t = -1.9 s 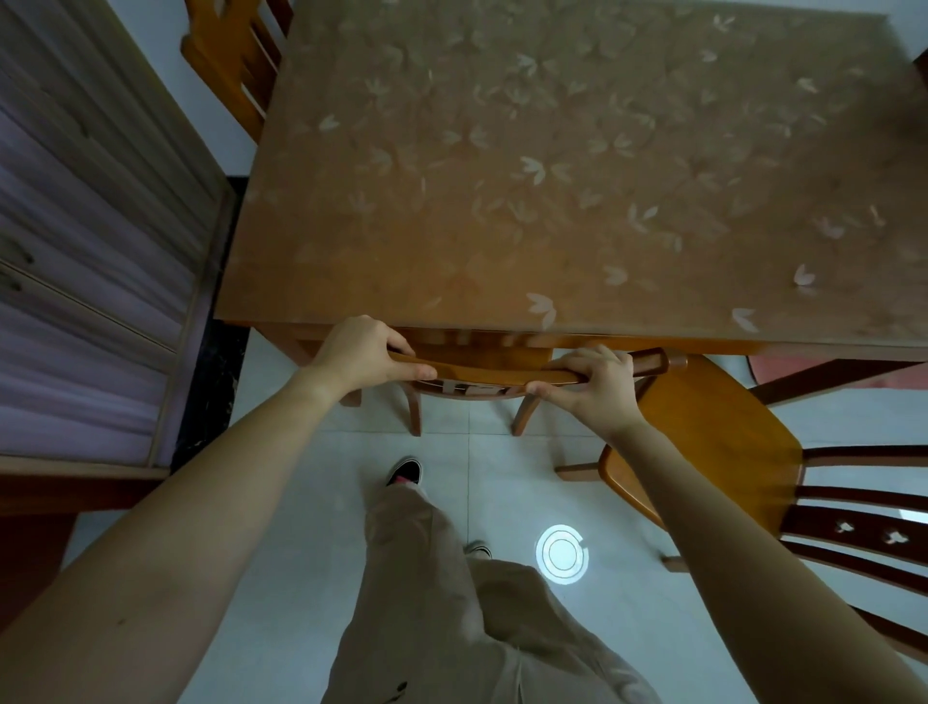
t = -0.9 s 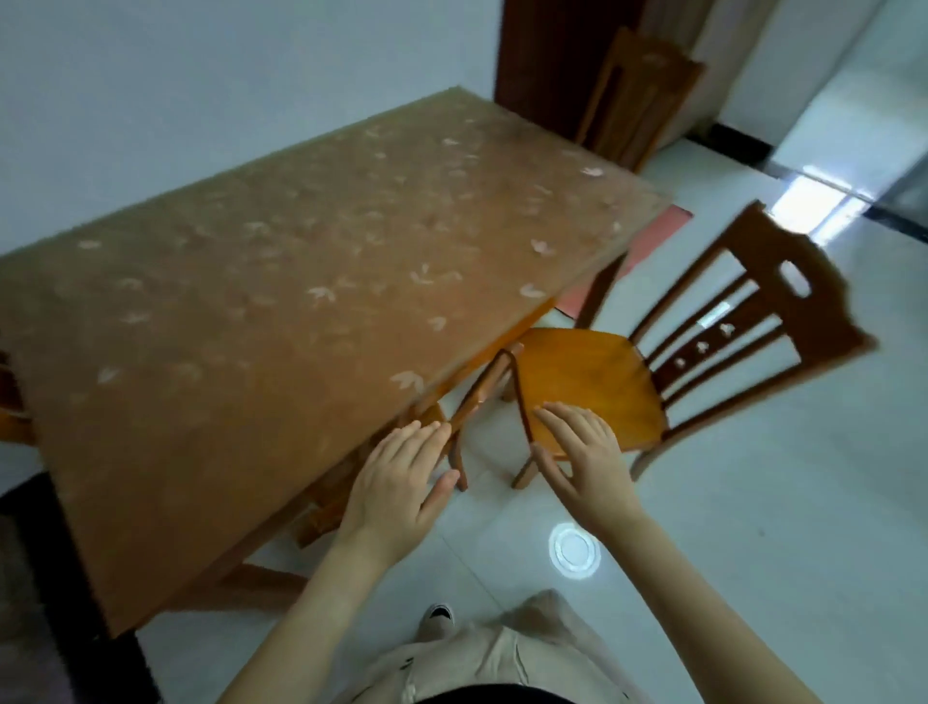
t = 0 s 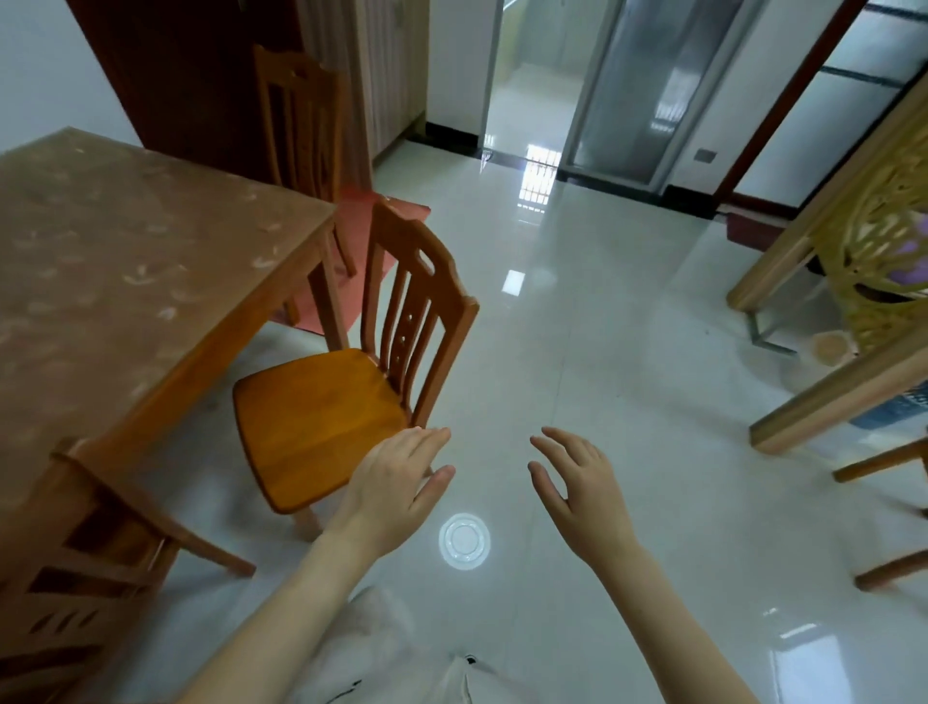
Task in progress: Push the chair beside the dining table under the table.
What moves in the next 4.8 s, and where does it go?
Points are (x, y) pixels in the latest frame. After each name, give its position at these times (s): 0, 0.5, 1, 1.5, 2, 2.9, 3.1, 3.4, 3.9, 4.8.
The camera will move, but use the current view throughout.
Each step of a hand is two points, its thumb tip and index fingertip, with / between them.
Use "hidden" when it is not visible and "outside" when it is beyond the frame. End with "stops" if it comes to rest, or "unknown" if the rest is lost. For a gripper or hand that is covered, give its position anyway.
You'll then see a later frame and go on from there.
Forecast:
wooden slat-back chair: (362, 377) (362, 377) (362, 377) (377, 357) (377, 359) (397, 351) (401, 350) (409, 347) (409, 348) (370, 356)
left hand: (455, 465)/(449, 440) (494, 331)/(485, 328) (441, 237)/(424, 228) (436, 238)/(415, 242) (446, 239)/(430, 261) (479, 264)/(475, 278) (485, 272)/(476, 284) (488, 274)/(477, 284) (488, 267)/(475, 293) (429, 285)/(416, 307)
right hand: (537, 462)/(535, 444) (550, 339)/(546, 334) (464, 218)/(456, 218) (423, 232)/(405, 231) (425, 223)/(406, 237) (472, 238)/(468, 236) (481, 242)/(474, 244) (487, 240)/(486, 244) (485, 238)/(476, 245) (439, 253)/(430, 259)

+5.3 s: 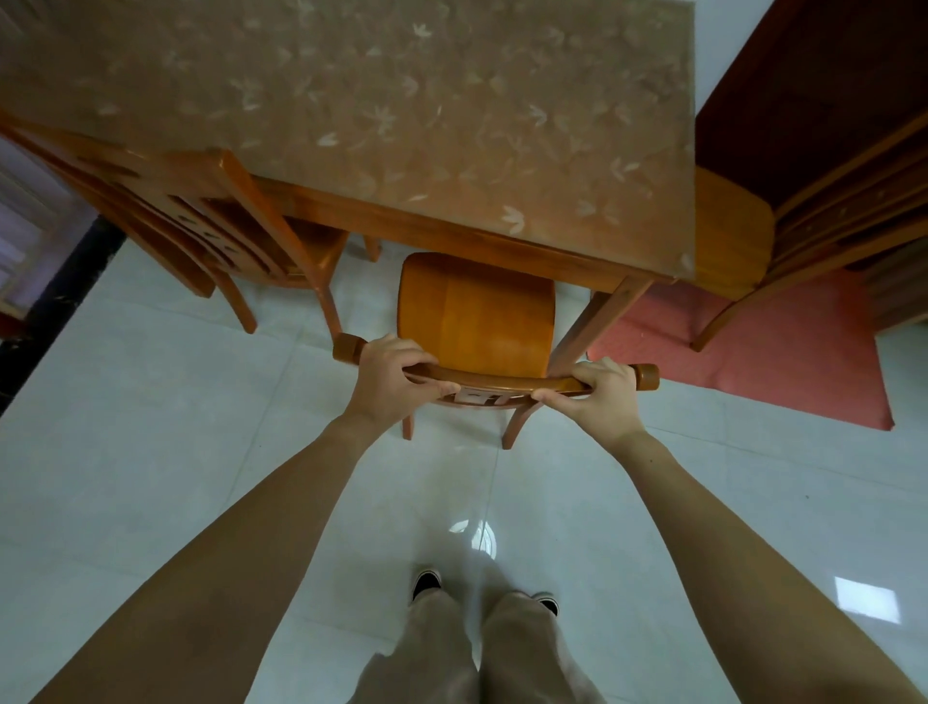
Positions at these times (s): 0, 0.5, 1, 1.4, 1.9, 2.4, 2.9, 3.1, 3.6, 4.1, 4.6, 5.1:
wooden slat-back chair: (478, 360) (484, 326) (482, 310) (482, 308) (478, 290) (474, 273) (472, 265) (474, 267) (474, 271) (471, 274) (469, 274) (483, 273)
left hand: (458, 376)/(438, 366) (460, 315)/(441, 305) (465, 279)/(443, 270) (474, 281)/(460, 272) (466, 245)/(457, 242) (456, 210)/(450, 210) (452, 195)/(446, 195) (453, 201)/(445, 196) (449, 206)/(443, 198) (441, 212)/(443, 199) (440, 211)/(440, 199) (506, 173)/(517, 151)
right hand: (536, 384)/(551, 388) (534, 323)/(543, 323) (532, 292)/(542, 290) (530, 296)/(525, 283) (518, 263)/(515, 244) (507, 233)/(504, 216) (500, 216)/(498, 196) (500, 216)/(498, 198) (501, 225)/(498, 212) (501, 227)/(498, 218) (500, 223)/(498, 215) (565, 214)/(577, 197)

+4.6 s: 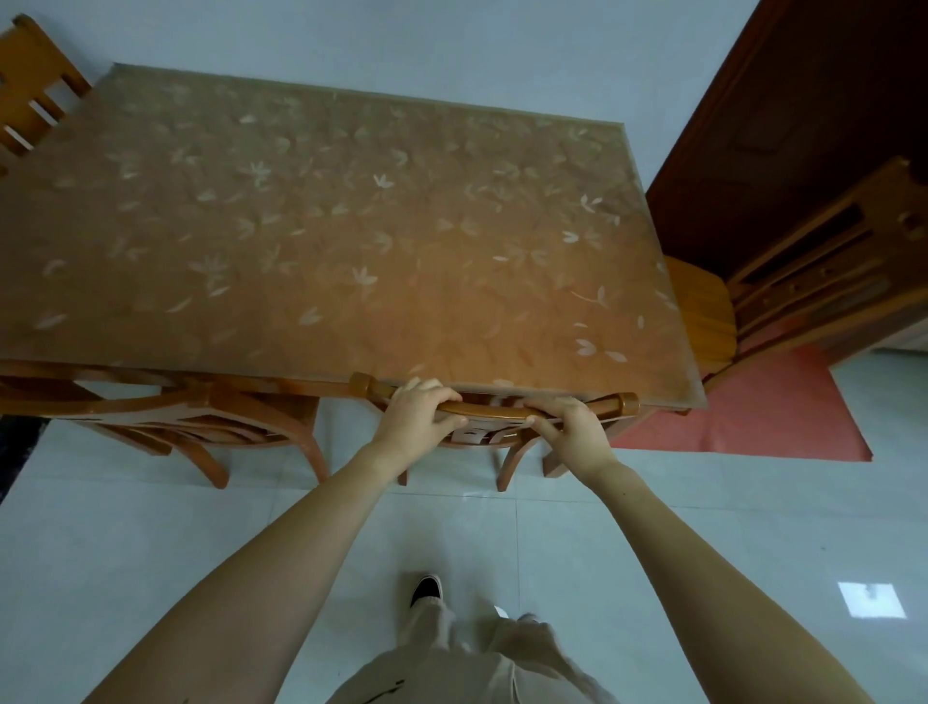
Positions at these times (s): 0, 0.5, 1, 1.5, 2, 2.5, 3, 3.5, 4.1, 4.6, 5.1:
wooden slat-back chair: (478, 427) (725, 287) stops
wooden slat-back chair: (740, 316) (740, 316) (740, 316) (740, 316) (740, 316) (740, 316) (740, 316) (740, 316) (731, 300) (726, 296) (718, 292)
left hand: (466, 416)/(460, 397) (563, 422)/(561, 383) (806, 594)/(778, 556) outside outside outside outside outside outside/(913, 216) outside outside
right hand: (531, 418)/(524, 404) (626, 446)/(626, 411) (907, 662)/(886, 623) outside outside outside outside outside outside/(916, 192) outside/(917, 206) outside/(909, 196)

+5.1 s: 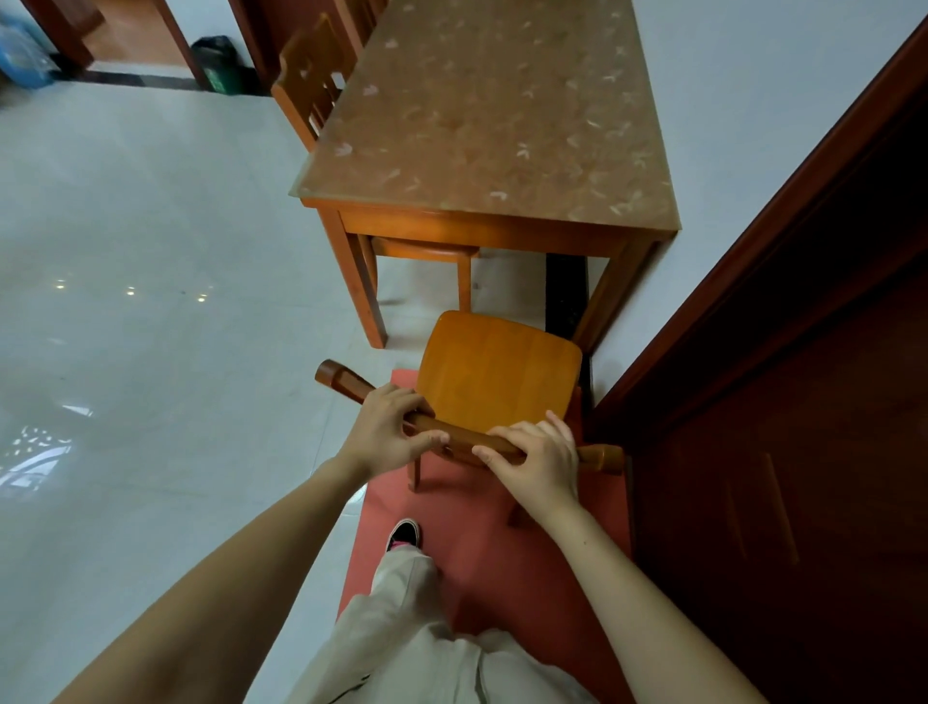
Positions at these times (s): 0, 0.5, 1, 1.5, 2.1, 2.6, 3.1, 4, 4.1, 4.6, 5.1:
wooden slat-back chair: (486, 406) (486, 407) (477, 408) (508, 399) (497, 393) (482, 375) (490, 355) (490, 344) (489, 342) (498, 330) (511, 329)
left hand: (453, 430)/(429, 425) (448, 434)/(427, 424) (436, 436)/(415, 429) (532, 430)/(502, 425) (482, 419)/(454, 410) (426, 372)/(404, 365) (455, 339)/(432, 336) (436, 321)/(416, 316) (430, 316)/(410, 311) (454, 294)/(432, 294) (501, 293)/(474, 294)
right hand: (475, 443)/(487, 435) (474, 447)/(487, 441) (462, 449)/(476, 444) (559, 431)/(566, 427) (506, 427)/(519, 423) (448, 385)/(463, 385) (479, 351)/(490, 352) (459, 333)/(474, 335) (452, 329)/(467, 332) (475, 307)/(488, 310) (520, 303)/(529, 305)

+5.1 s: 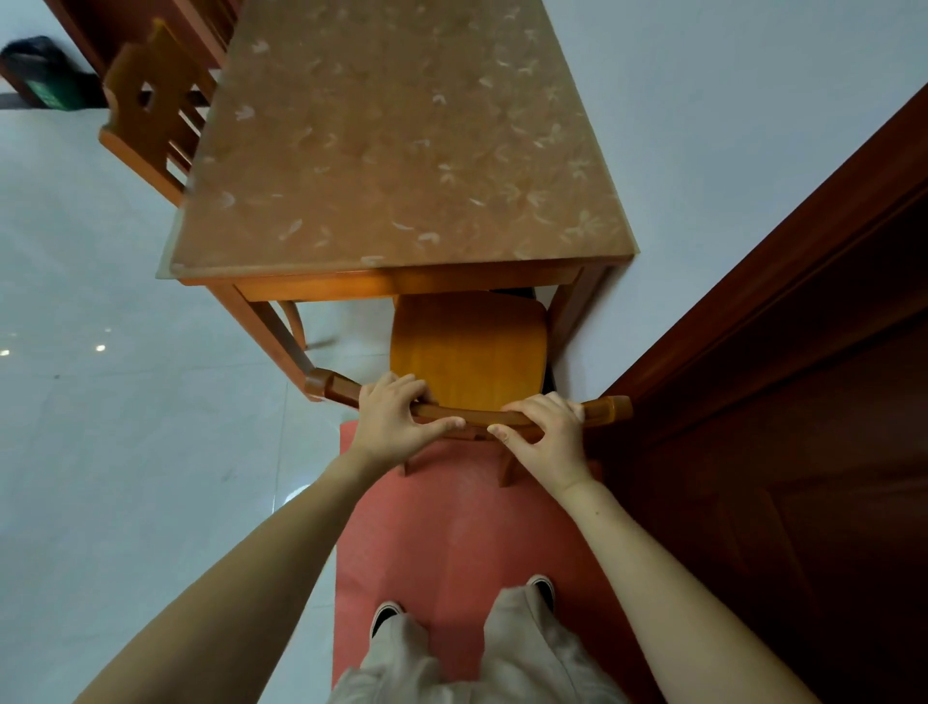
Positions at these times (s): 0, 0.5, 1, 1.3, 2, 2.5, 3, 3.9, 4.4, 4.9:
wooden slat-back chair: (470, 380) (523, 366) (534, 362) (529, 353) (512, 332) (516, 327) (496, 329) (502, 317) (506, 313) (507, 305)
left hand: (465, 417)/(429, 415) (517, 398)/(481, 403) (532, 393)/(499, 397) (523, 390)/(483, 393) (519, 359)/(476, 362) (509, 349)/(467, 353) (500, 346)/(458, 349) (499, 323)/(458, 329) (506, 316)/(465, 321) (510, 303)/(470, 310)
right hand: (491, 421)/(500, 412) (541, 401)/(544, 394) (561, 393)/(563, 382) (560, 390)/(562, 379) (554, 355)/(557, 348) (544, 347)/(548, 341) (534, 349)/(540, 337) (531, 330)/(537, 321) (538, 319)/(543, 311) (540, 306)/(546, 300)

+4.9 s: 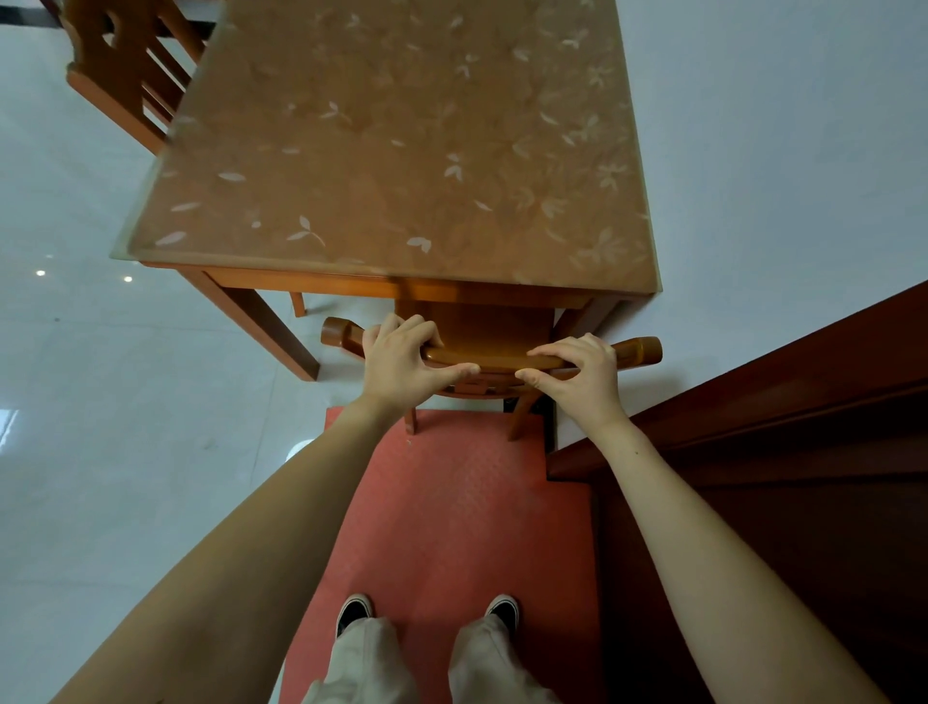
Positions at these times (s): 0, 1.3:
left hand: (478, 362)/(434, 358) (463, 350)/(447, 333)
right hand: (517, 366)/(529, 355) (535, 349)/(537, 340)

